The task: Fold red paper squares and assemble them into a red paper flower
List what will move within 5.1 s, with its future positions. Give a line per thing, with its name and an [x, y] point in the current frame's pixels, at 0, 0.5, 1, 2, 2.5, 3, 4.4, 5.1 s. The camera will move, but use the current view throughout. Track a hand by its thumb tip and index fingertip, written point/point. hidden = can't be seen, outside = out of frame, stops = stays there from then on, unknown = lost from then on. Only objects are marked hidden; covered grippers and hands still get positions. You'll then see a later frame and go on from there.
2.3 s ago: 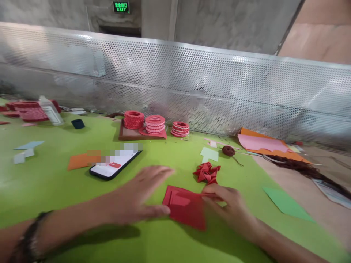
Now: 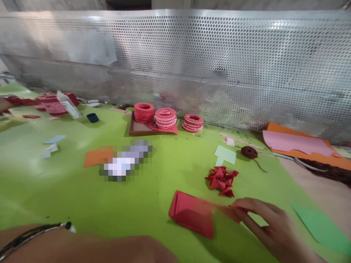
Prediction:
red paper square: [218, 207] [221, 206] [217, 208] [175, 195] [178, 184] [182, 171] [226, 205] [224, 207]
right hand: [239, 209]/[232, 211] [238, 207]/[230, 209] [239, 208]/[230, 211] [184, 199]/[177, 198] unknown

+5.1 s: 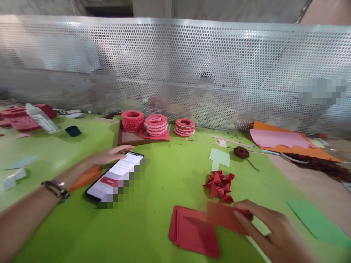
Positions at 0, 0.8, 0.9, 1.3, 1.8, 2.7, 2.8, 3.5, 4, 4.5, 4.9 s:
red paper square: [226, 217] [226, 217] [225, 219] [213, 226] [206, 213] [211, 219] [213, 230] [210, 212] [212, 216] [214, 221] [215, 225]
left hand: [125, 152]/[133, 148] [134, 156]/[132, 143] [137, 154]/[140, 143] [225, 247]/[221, 228] [206, 202]/[207, 204] [208, 217]/[214, 237] [212, 223]/[207, 249] [215, 218]/[217, 232] [214, 214]/[214, 222] [216, 223]/[215, 234] [218, 225]/[217, 233]
right hand: [235, 212]/[230, 218] [234, 212]/[230, 216] [233, 213]/[231, 219] [226, 232]/[219, 224] [226, 224]/[219, 223] [224, 224]/[223, 232] [219, 219]/[221, 231] [212, 206]/[211, 216] [215, 206]/[220, 217] [219, 204]/[229, 227] [213, 210]/[223, 236]

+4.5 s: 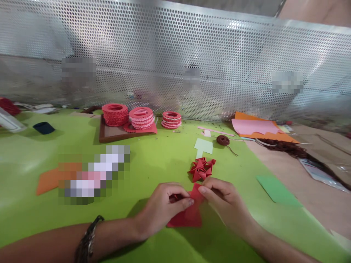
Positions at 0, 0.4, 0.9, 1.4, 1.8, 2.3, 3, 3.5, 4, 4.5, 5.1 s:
red paper square: [193, 199] [194, 203] [193, 194] [189, 194] [187, 193] [192, 203] [191, 198] [193, 198] [194, 192] [194, 201] [198, 211]
left hand: [195, 201]/[194, 210] [196, 202]/[195, 209] [193, 193]/[190, 201] [191, 195]/[189, 197] [189, 187]/[187, 190] [191, 197]/[194, 210] [192, 201]/[196, 215] [191, 195]/[199, 209] [192, 193]/[195, 209] [191, 194]/[188, 217] [200, 210]/[206, 223]
right hand: [197, 185]/[206, 203] [192, 190]/[201, 210] [189, 196]/[197, 218] [187, 205]/[197, 223] [202, 204]/[191, 205] [195, 200]/[195, 206] [194, 199]/[198, 208] [197, 194]/[200, 192] [200, 189]/[202, 199] [202, 192]/[202, 201] [203, 200]/[201, 207]

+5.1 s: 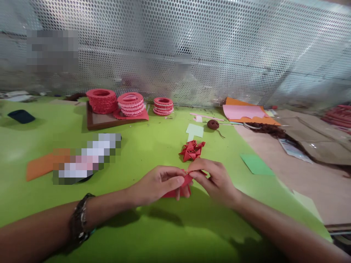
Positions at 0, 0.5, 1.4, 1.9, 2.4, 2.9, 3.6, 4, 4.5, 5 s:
red paper square: [185, 180] [186, 176] [177, 169] [176, 166] [181, 162] [182, 173] [181, 175] [182, 175] [178, 173] [177, 172]
left hand: [187, 180]/[192, 189] [186, 182]/[189, 179] [184, 178]/[184, 173] [183, 173]/[182, 169] [182, 172]/[180, 178] [182, 171]/[182, 182] [182, 172]/[180, 183] [182, 173]/[180, 186] [178, 164]/[179, 173] [182, 175]/[179, 188]
right hand: [190, 171]/[187, 177] [181, 188]/[179, 167] [186, 169]/[186, 172] [183, 169]/[185, 172] [181, 171]/[183, 169] [191, 176]/[186, 177] [183, 174]/[186, 175] [182, 173]/[189, 179] [185, 181]/[182, 177] [184, 169]/[184, 175]

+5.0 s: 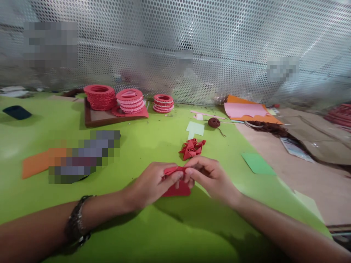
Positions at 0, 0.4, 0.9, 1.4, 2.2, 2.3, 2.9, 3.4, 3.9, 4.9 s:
red paper square: [177, 172] [176, 169] [176, 167] [177, 167] [174, 169] [175, 173] [182, 176] [181, 183] [180, 171] [180, 172]
left hand: [182, 174]/[179, 188] [182, 173]/[178, 189] [181, 172]/[176, 191] [181, 171]/[175, 192] [184, 173]/[173, 194] [186, 181]/[175, 197] [182, 170]/[180, 181] [183, 180]/[179, 188] [183, 175]/[184, 179] [182, 173]/[182, 184]
right hand: [185, 168]/[184, 174] [185, 169]/[185, 173] [186, 168]/[186, 172] [187, 170]/[187, 171] [189, 187]/[183, 185] [184, 187]/[180, 176] [184, 179]/[188, 171] [185, 191]/[185, 187] [188, 174]/[188, 175] [186, 174]/[185, 178]

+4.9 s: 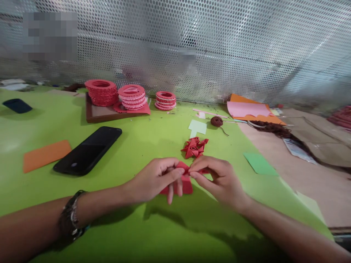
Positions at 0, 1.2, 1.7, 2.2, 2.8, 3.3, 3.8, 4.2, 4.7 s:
red paper square: hidden hidden hidden hidden [178, 180] [185, 168] [181, 165] [185, 159] [182, 166]
left hand: [185, 172]/[185, 183] [188, 171]/[193, 188] [190, 175]/[199, 185] [188, 176]/[189, 194] [169, 196]/[172, 162] [169, 191]/[170, 169] [181, 163]/[178, 167] [179, 156]/[181, 165] [189, 179]/[182, 170]
right hand: [190, 173]/[188, 176] [186, 178]/[185, 178] [188, 173]/[182, 164] [186, 172]/[190, 180] [180, 188]/[177, 169] [185, 168]/[189, 170] [189, 162]/[186, 167] [200, 161]/[188, 157] [193, 163]/[188, 165]

